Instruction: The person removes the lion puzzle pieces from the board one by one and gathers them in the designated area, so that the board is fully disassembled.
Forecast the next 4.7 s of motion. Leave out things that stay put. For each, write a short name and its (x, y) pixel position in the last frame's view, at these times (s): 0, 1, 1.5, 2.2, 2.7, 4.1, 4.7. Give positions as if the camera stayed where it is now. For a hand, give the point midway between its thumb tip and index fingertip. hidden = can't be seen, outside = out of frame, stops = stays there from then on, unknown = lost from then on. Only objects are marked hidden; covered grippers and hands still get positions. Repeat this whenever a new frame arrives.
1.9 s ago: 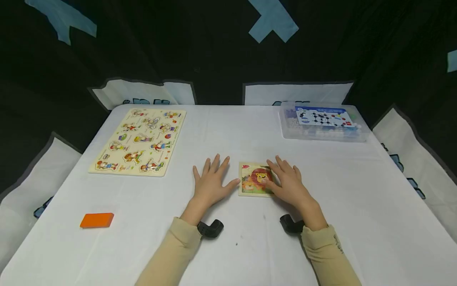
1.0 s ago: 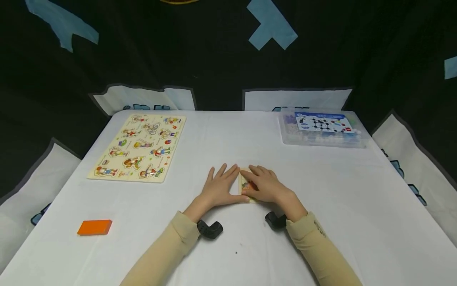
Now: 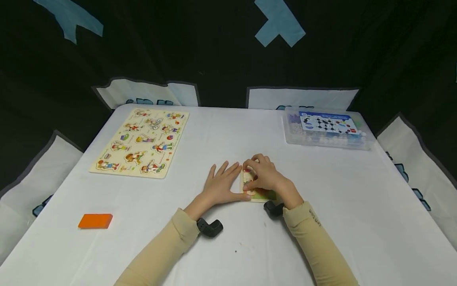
cream puzzle piece with red mark: (248, 171) (286, 168) (291, 174) hidden hidden (290, 175) (290, 175)
puzzle piece with lion's mane top: (260, 174) (260, 174) (260, 174) (259, 173) (260, 173) (307, 170) (306, 174)
right hand: (238, 177) (277, 168) (283, 175) (245, 174) (246, 178) (297, 170) (288, 171)

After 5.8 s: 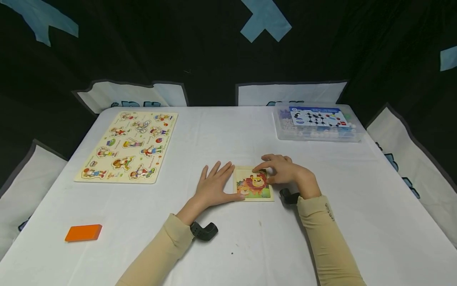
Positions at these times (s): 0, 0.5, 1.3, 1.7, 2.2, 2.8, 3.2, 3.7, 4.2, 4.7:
mane and dark green corner puzzle piece: (263, 173) (264, 172) (264, 173) (264, 174) (265, 175) (313, 173) (316, 176) stops
right hand: (255, 175) (254, 178) (256, 178) (256, 177) (258, 178) (304, 168) (305, 170) (239, 174) (235, 184) (234, 183)

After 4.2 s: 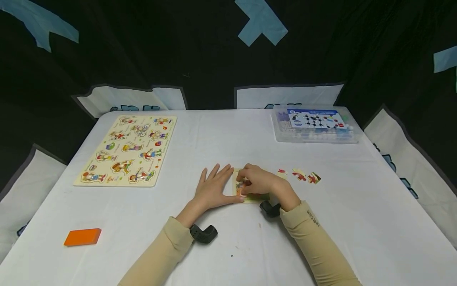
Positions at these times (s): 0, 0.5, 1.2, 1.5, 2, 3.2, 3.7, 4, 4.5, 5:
puzzle piece with lion cub's head: (241, 184) (241, 182) (265, 181) (283, 188) hidden (285, 189) stops
lion face center puzzle piece: (252, 185) (252, 185) (252, 185) (252, 185) (252, 185) (250, 184) (251, 183) (252, 181) (294, 174) (289, 187)
right hand: (234, 186) (233, 185) (257, 178) (277, 186) (252, 186) (241, 183) (241, 182) (243, 180) (284, 171) (290, 187)

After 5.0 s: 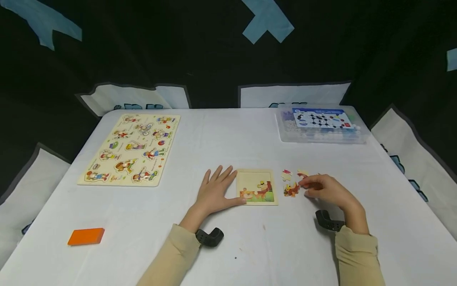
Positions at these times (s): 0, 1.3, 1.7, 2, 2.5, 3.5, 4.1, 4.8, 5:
lion face center puzzle piece: (294, 188) (309, 194) stops
lion cheek and mane edge puzzle piece: (266, 186) (266, 186) (266, 186) (266, 185) (266, 185) (266, 185) (266, 186) (313, 184) (322, 191)
right hand: (295, 188) (302, 186) (262, 181) (259, 181) (260, 185) (263, 185) (261, 186) (306, 185) (314, 191)

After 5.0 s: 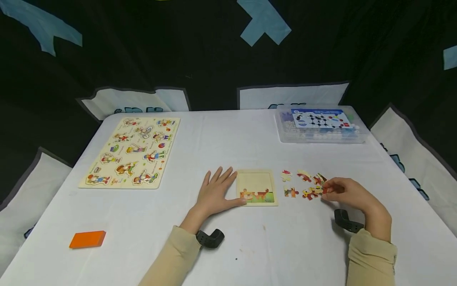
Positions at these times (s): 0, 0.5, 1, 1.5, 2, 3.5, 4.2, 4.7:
orange and green cub corner puzzle piece: (246, 195) (246, 195) (246, 195) (246, 195) (246, 196) (246, 194) (271, 208) (287, 214)
right hand: (314, 192) (321, 197) (313, 184) (257, 186) (243, 197) (244, 195) (266, 204) (283, 209)

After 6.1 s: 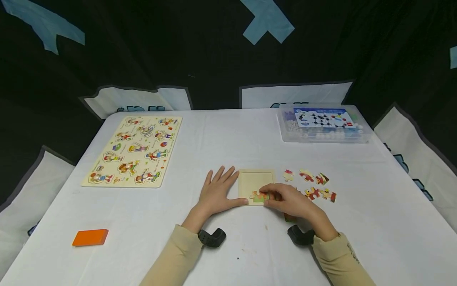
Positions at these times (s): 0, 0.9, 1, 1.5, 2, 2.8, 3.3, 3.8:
grass and lion paws edge puzzle piece: (257, 197) (256, 197) (256, 197) (280, 195) (280, 195) (280, 195) (281, 195) (285, 192)
green grass corner puzzle piece: (268, 196) (267, 195) (267, 195) (281, 188) (300, 194) (305, 209) hidden hidden
right hand: (256, 197) (257, 196) (258, 196) (280, 190) (301, 197) (278, 188) (271, 196) (276, 191)

